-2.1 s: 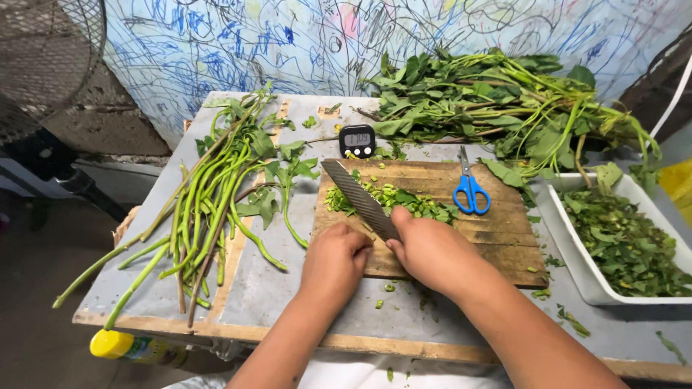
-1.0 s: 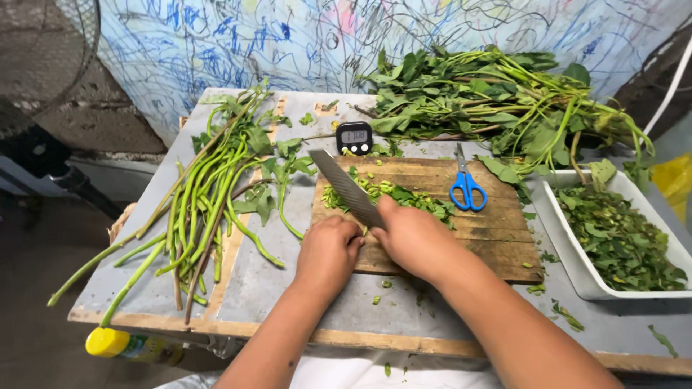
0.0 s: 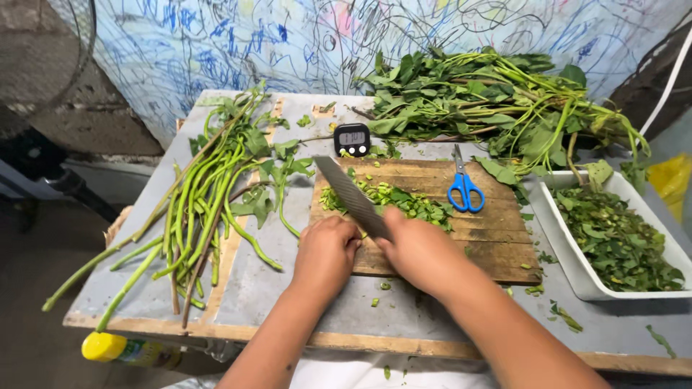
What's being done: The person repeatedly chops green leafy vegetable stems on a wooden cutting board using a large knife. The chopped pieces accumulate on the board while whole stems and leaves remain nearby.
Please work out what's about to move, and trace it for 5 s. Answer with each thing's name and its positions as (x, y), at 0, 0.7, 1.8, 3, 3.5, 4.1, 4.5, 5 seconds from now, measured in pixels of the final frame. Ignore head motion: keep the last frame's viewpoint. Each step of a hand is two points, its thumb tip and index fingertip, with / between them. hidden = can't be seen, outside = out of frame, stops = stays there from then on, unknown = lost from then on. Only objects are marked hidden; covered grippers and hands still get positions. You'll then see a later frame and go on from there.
large kitchen knife: (355, 201) (340, 189) (347, 196) (367, 218) (351, 205) (371, 218) (340, 195) (340, 193)
single leafy green stem: (282, 214) (283, 212) (285, 209) (288, 214) (291, 204) stops
right hand: (382, 243)/(395, 228) (363, 230)/(378, 214) (369, 236)/(383, 218) (396, 259)/(408, 240) (378, 247)/(392, 229) (394, 259)/(410, 240) (365, 238)/(380, 224) (364, 234)/(379, 219)

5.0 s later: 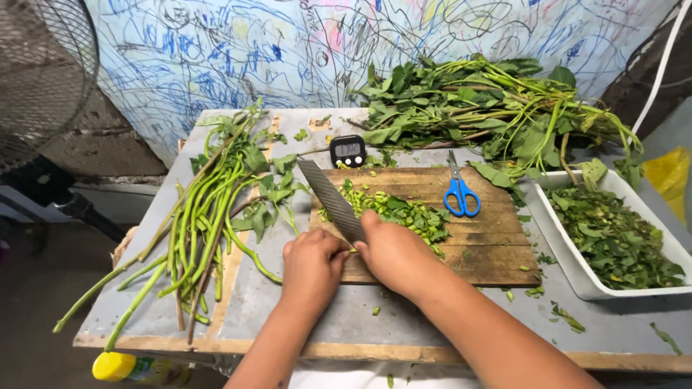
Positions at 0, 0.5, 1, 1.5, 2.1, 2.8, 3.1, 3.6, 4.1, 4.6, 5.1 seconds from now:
large kitchen knife: (335, 205) (327, 201) (332, 196) (342, 208) (332, 199) (351, 218) (330, 197) (338, 210) (352, 218) (362, 232) (371, 237)
single leafy green stem: (291, 218) (284, 225) (293, 223) (297, 223) (300, 224) (302, 221) (295, 226) (291, 238) (291, 256) (290, 264) (287, 267)
right hand: (359, 246)/(374, 231) (348, 242)/(361, 227) (350, 235)/(366, 223) (365, 252)/(379, 238) (353, 238)/(368, 225) (379, 260)/(392, 242) (350, 238)/(364, 225) (366, 252)/(377, 238) (378, 260)/(392, 245) (390, 271)/(403, 253) (400, 281)/(414, 262)

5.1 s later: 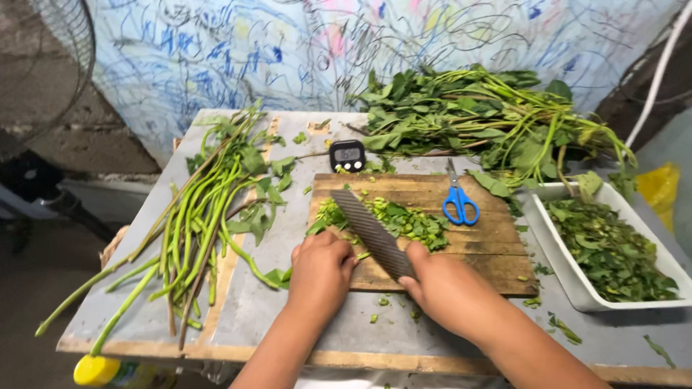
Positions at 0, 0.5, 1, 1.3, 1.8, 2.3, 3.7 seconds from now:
large kitchen knife: (374, 237) (366, 227) (363, 227) (336, 202) (338, 207) (337, 212) (354, 227)
single leafy green stem: (290, 268) (292, 263) (294, 269) (294, 270) (347, 256) (355, 257) (346, 249)
right hand: (404, 282)/(418, 262) (396, 267)/(409, 250) (391, 266)/(402, 244) (361, 241)/(376, 226) (364, 246)/(377, 229) (362, 251)/(376, 236) (379, 265)/(391, 245)

